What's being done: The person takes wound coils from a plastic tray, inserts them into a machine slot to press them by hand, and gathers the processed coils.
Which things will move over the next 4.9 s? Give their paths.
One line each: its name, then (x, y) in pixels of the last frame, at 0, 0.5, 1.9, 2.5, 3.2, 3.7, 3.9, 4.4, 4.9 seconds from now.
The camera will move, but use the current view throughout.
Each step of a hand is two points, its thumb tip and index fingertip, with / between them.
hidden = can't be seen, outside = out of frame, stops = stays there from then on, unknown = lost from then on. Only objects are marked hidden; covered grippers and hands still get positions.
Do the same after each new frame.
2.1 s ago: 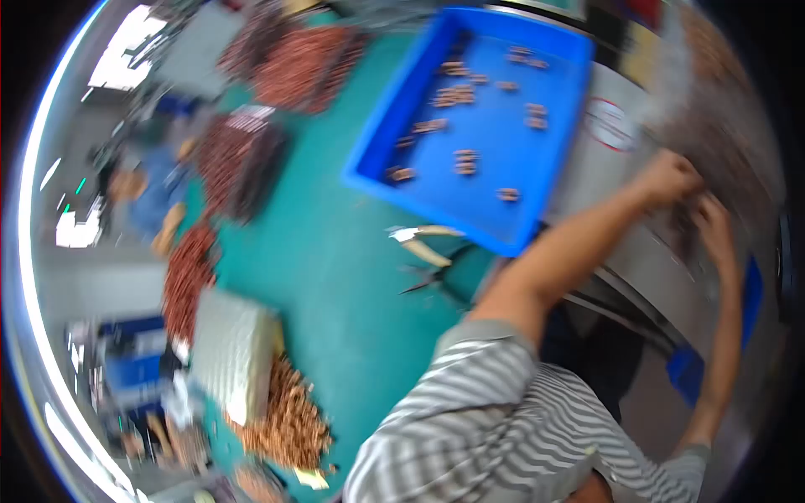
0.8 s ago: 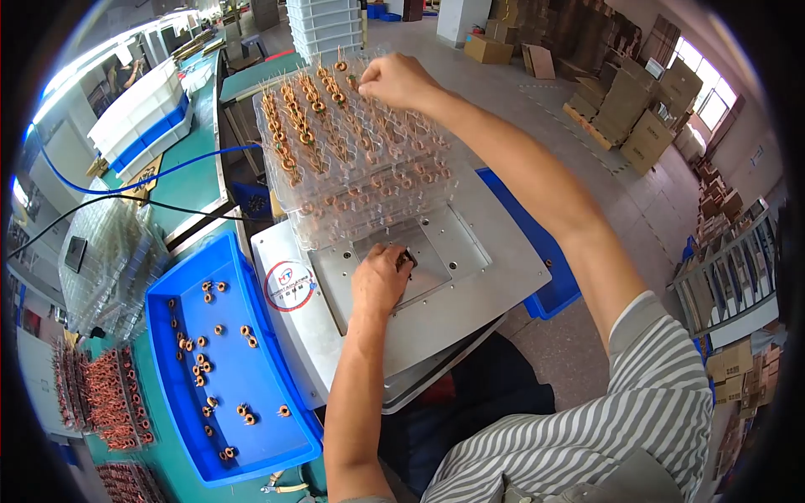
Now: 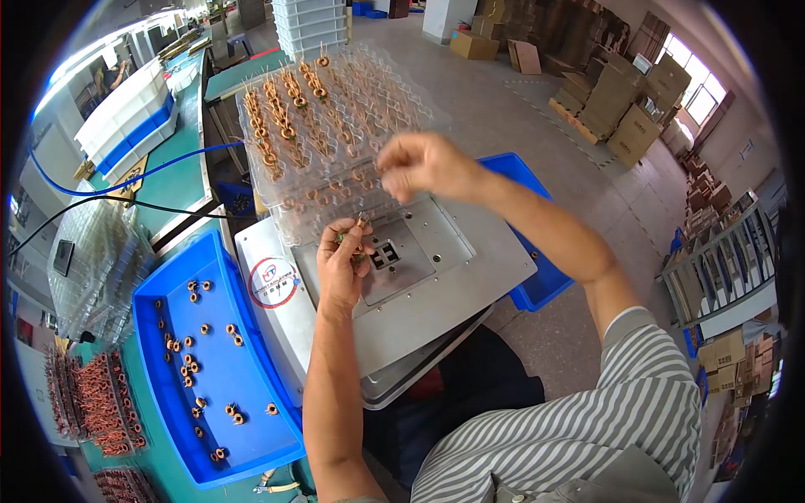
handful of copper coils: (356, 241) (354, 236) (355, 238) (363, 242) (358, 250) (370, 257) (366, 258) (355, 260) (374, 273)
copper wound ring coil: (381, 171) (405, 227) (380, 259) (500, 201) hidden hidden hidden hidden hidden
copper wound ring coil: hidden hidden hidden hidden (334, 78) (351, 106) (360, 120) (386, 167) (389, 249)
left hand: (354, 229)/(353, 222) (366, 236)/(358, 219) (369, 237)/(361, 221) (375, 242)/(371, 229) (373, 237)/(371, 229) (368, 238)/(371, 235) (360, 248)/(366, 240) (349, 232)/(353, 236) (377, 242)/(381, 240)
right hand: (385, 180)/(382, 171) (403, 237)/(398, 224) (389, 257)/(379, 255) (498, 206)/(495, 200) (333, 82)/(337, 74) (246, 101)/(254, 103) (259, 95)/(265, 100) (389, 155)/(387, 158) (393, 250)/(393, 248)

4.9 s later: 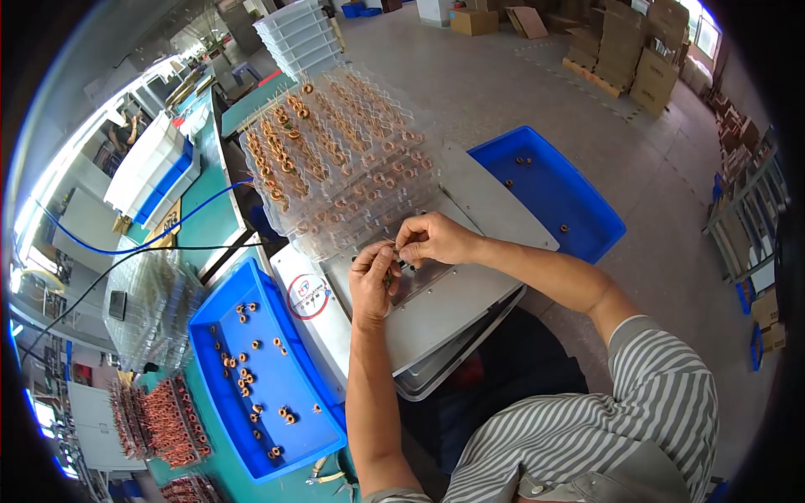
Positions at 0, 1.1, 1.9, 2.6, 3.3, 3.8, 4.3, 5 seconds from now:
handful of copper coils: (389, 277) (379, 271) (377, 271) (377, 272) (384, 271) (388, 271) (371, 260) (369, 255)
copper wound ring coil: (398, 253) (412, 237) (403, 238) (398, 259) (403, 254) hidden hidden hidden
copper wound ring coil: hidden hidden hidden hidden (295, 158) (281, 159) (414, 230) (404, 233)
left hand: (386, 248)/(391, 245) (371, 243)/(378, 246) (367, 244)/(372, 245) (367, 244)/(374, 246) (404, 255)/(398, 249) (381, 245)/(384, 243) (369, 250)/(363, 240) (368, 247)/(364, 239)
right hand: (401, 253)/(402, 251) (413, 242)/(413, 231) (406, 244)/(400, 238) (405, 258)/(398, 255) (291, 161)/(295, 151) (279, 159)/(287, 156) (413, 239)/(411, 229) (406, 240)/(399, 235)

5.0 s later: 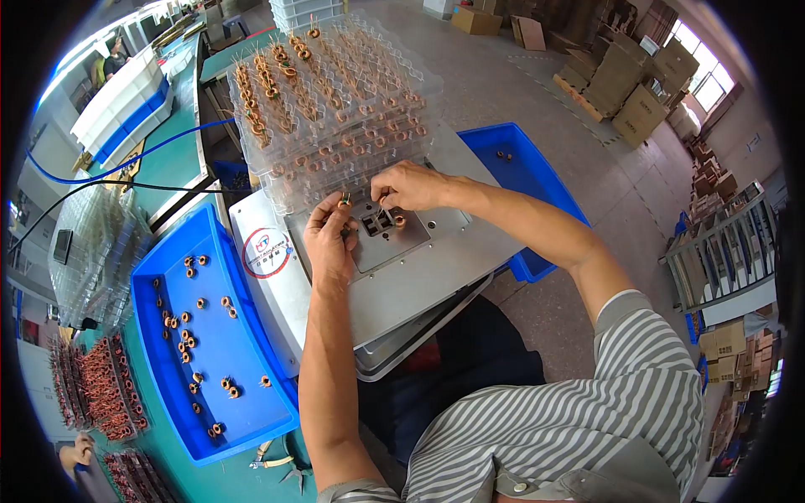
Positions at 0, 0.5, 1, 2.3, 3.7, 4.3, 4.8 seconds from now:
copper wound ring coil: (384, 197) (381, 201) (369, 223) (394, 221) hidden hidden hidden
copper wound ring coil: hidden hidden hidden hidden (250, 127) (255, 117) (389, 195)
left hand: (345, 204)/(341, 196) (345, 205)/(341, 195) (344, 205)/(341, 195) (328, 199)/(347, 206) stops
right hand: (385, 205)/(378, 199) (384, 209)/(377, 202) (380, 222)/(375, 218) (400, 231)/(389, 218) (248, 136)/(259, 125) (254, 126)/(262, 124) (387, 205)/(383, 193)

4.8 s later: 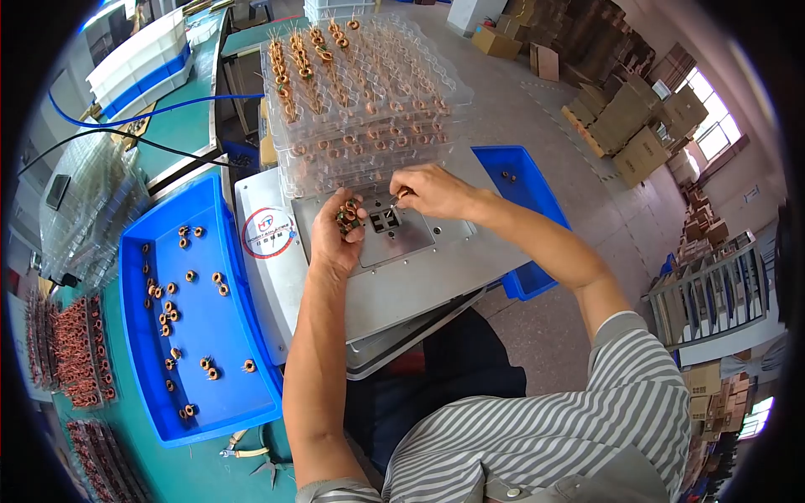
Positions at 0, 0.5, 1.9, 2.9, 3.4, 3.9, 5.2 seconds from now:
copper wound ring coil: (404, 194) (390, 198) (378, 224) hidden hidden hidden hidden
copper wound ring coil: hidden hidden hidden (278, 78) (393, 184) (396, 203) (373, 208)
right hand: (400, 203)/(398, 191) (391, 205)/(388, 197) (386, 221)/(382, 216) (274, 86)/(284, 78) (392, 185)/(392, 174) (397, 210)/(396, 200) (383, 214)/(364, 211)

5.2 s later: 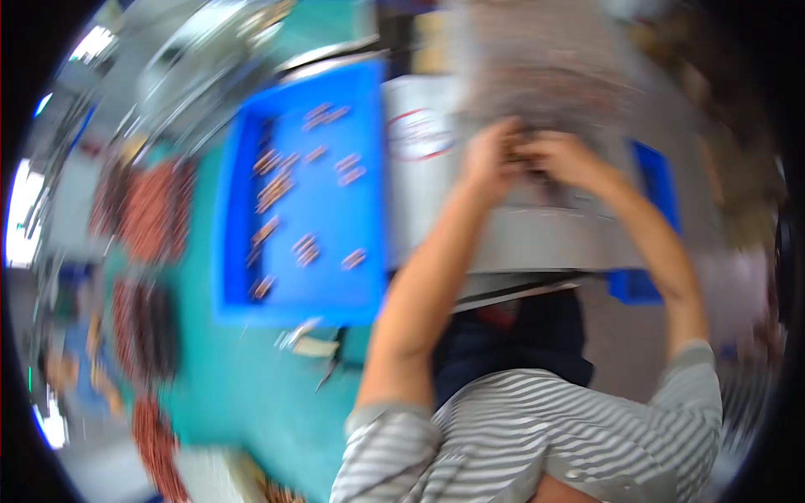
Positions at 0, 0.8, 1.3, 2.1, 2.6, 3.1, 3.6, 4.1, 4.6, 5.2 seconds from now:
handful of copper coils: (513, 151) (506, 331) (485, 381) (494, 360) stops
copper wound ring coil: (528, 151) hidden hidden (528, 167) (527, 168) (529, 166) (528, 167) (529, 166) (556, 153) (540, 160)
left hand: (511, 123)/(515, 131) (508, 312)/(510, 312) (478, 367)/(483, 367) (490, 339)/(497, 336) (493, 339)/(499, 336) stops
right hand: (536, 161)/(518, 150) (526, 145)/(523, 141) (524, 140)/(523, 136) (533, 168)/(532, 164) (533, 168)/(531, 163) (533, 168)/(529, 160) (533, 166)/(529, 162) (533, 167)/(528, 161) (555, 153)/(551, 145) (540, 162)/(535, 154)

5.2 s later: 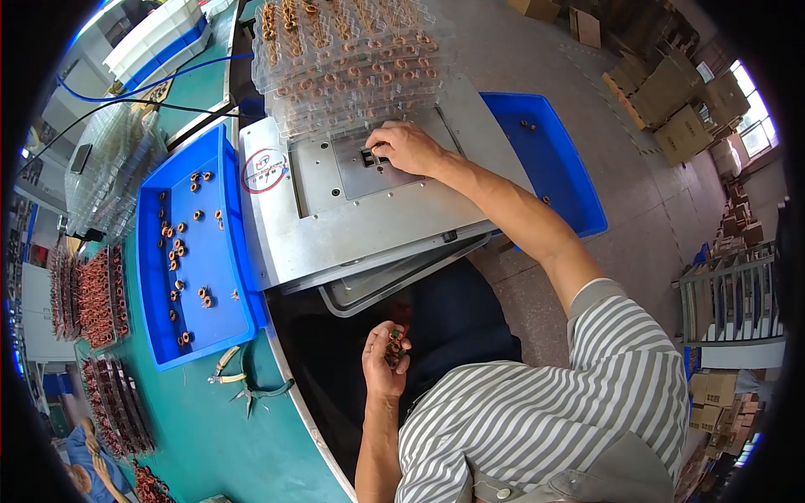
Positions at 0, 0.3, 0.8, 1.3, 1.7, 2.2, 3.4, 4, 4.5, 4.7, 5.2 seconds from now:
handful of copper coils: (394, 348) (390, 348) (390, 344) (381, 351) (373, 346) (350, 347) (368, 347) (188, 244) stops
copper wound ring coil: (376, 148) (376, 146) (378, 145) (369, 336) hidden hidden hidden hidden hidden hidden hidden
copper wound ring coil: hidden hidden hidden hidden hidden (289, 19) (380, 315) (389, 275) (383, 297) (382, 298) (392, 280)
left hand: (383, 328)/(391, 325) (381, 329)/(388, 326) (380, 327)/(388, 323) (349, 331)/(377, 321) (358, 327)/(370, 322) (351, 324)/(359, 319) (357, 322)/(365, 322) (250, 279)/(223, 258) (361, 296)/(372, 299) (363, 290)/(369, 294) (360, 289)/(355, 274)
right hand: (376, 150)/(371, 144) (378, 151)/(372, 146) (376, 149)/(371, 144) (386, 337)/(372, 334) (321, 82)/(318, 73) (291, 17)/(305, 9) (388, 317)/(385, 312) (386, 282)/(382, 276) (395, 295)/(389, 287) (394, 301)/(389, 291) (393, 275)/(391, 267)

